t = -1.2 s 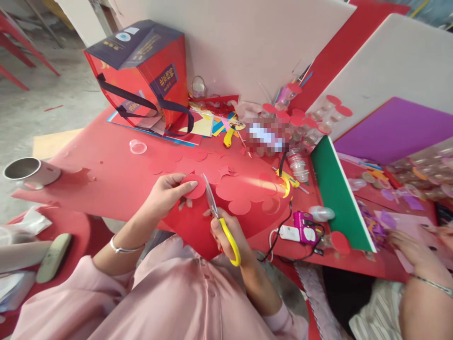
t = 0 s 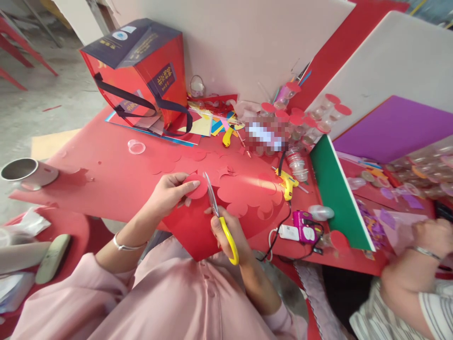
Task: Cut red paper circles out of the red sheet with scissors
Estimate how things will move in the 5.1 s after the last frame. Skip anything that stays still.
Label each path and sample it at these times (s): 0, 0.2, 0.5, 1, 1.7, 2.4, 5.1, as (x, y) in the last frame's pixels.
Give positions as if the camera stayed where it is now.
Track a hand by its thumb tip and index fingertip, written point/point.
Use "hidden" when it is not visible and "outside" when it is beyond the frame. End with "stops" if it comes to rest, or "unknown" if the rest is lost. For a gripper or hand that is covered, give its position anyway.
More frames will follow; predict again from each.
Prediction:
yellow-handled scissors: (218, 215) (219, 215) (219, 214) (219, 213) (219, 212) (222, 208) (247, 196)
red paper sheet: (202, 222) (202, 221) (203, 221) (203, 220) (202, 219) (203, 219) (212, 227)
red paper circle: (196, 186) (197, 185) (198, 183) (198, 184) (196, 182) (198, 177) (220, 194)
left hand: (202, 183)/(188, 193) (201, 181)/(190, 191) (201, 180)/(189, 190) (203, 181)/(191, 190) (201, 179)/(187, 187) (207, 174)/(195, 179) (226, 198)/(225, 182)
right hand: (210, 215)/(204, 216) (210, 215)/(204, 216) (211, 214)/(205, 216) (212, 212)/(205, 213) (210, 211)/(205, 213) (211, 208)/(211, 212) (225, 196)/(233, 186)

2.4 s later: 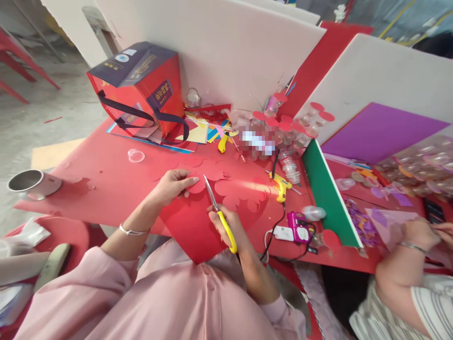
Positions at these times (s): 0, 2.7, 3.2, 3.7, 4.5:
yellow-handled scissors: (218, 211) (240, 199) (238, 201) (236, 203) (226, 221)
red paper sheet: (200, 222) (208, 229) (207, 231) stops
red paper circle: (195, 182) (215, 197) (212, 204) (209, 198) (209, 201)
left hand: (203, 180)/(192, 184) (221, 200)/(220, 186) (218, 211)/(222, 198) (215, 192)/(207, 193) (217, 196)/(212, 196)
right hand: (207, 211)/(208, 215) (219, 199)/(227, 189) unknown

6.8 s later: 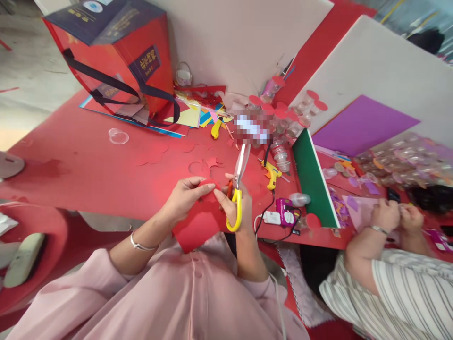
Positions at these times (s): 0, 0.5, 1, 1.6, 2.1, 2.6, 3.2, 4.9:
yellow-handled scissors: (236, 188) (240, 189) (234, 197) (226, 209) (224, 211) (223, 212) (223, 213) (234, 187)
left hand: (216, 184)/(209, 189) (214, 188)/(212, 177) (212, 183)/(206, 187) (210, 187)/(206, 188) (208, 190)/(204, 190) (207, 190)/(196, 196) (206, 191)/(199, 194) (215, 194)/(210, 188)

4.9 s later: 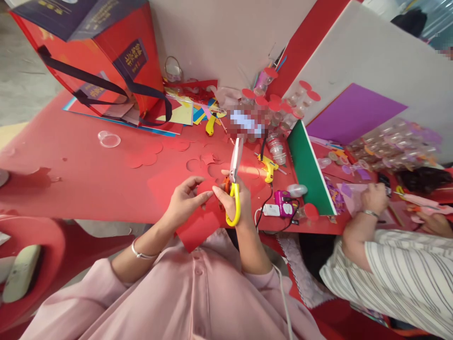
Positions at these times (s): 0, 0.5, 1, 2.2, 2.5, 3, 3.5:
yellow-handled scissors: (233, 183) (229, 191) (226, 199) (222, 210) stops
red paper circle: (205, 192) (210, 187) (200, 184) (198, 190) stops
left hand: (215, 192)/(209, 186) (210, 188)/(204, 177) (203, 179)/(198, 183) (201, 187)/(193, 190) stops

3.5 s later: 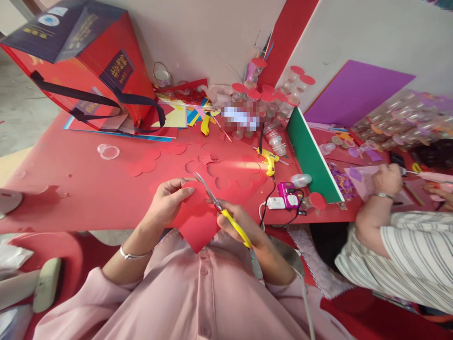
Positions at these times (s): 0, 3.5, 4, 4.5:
yellow-handled scissors: (221, 209) (243, 259) (250, 261) (231, 264)
red paper sheet: (199, 218) (201, 288) (200, 290) (191, 300)
red paper circle: (194, 192) (201, 269) (199, 275) (181, 282)
left hand: (198, 188)/(190, 191) (203, 280)/(209, 253) (203, 287)/(194, 257) (180, 288)/(176, 269)
right hand: (213, 218)/(204, 206) (205, 278)/(218, 240) (211, 275)/(227, 233) (200, 282)/(209, 236)

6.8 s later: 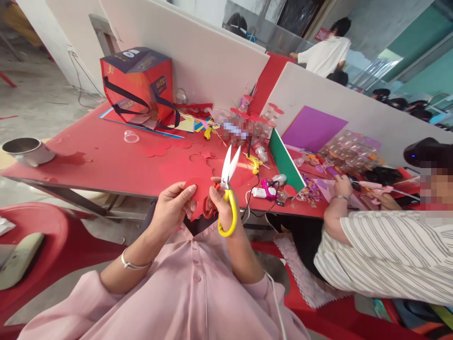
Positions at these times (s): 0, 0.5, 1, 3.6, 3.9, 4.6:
yellow-handled scissors: (226, 189) (215, 204) (216, 201) hidden hidden (224, 153)
red paper sheet: (199, 204) (197, 198) (200, 195) (193, 183) (188, 167) (206, 174)
red paper circle: (197, 190) (196, 183) (200, 183) (192, 168) (187, 147) (205, 159)
left hand: (199, 185)/(194, 190) (199, 179)/(188, 183) (204, 179)/(193, 184) (196, 170)/(199, 163) (189, 151)/(189, 143) (207, 154)/(203, 157)
right hand: (210, 185)/(210, 182) (208, 205)/(200, 198) (209, 200)/(202, 202) unknown

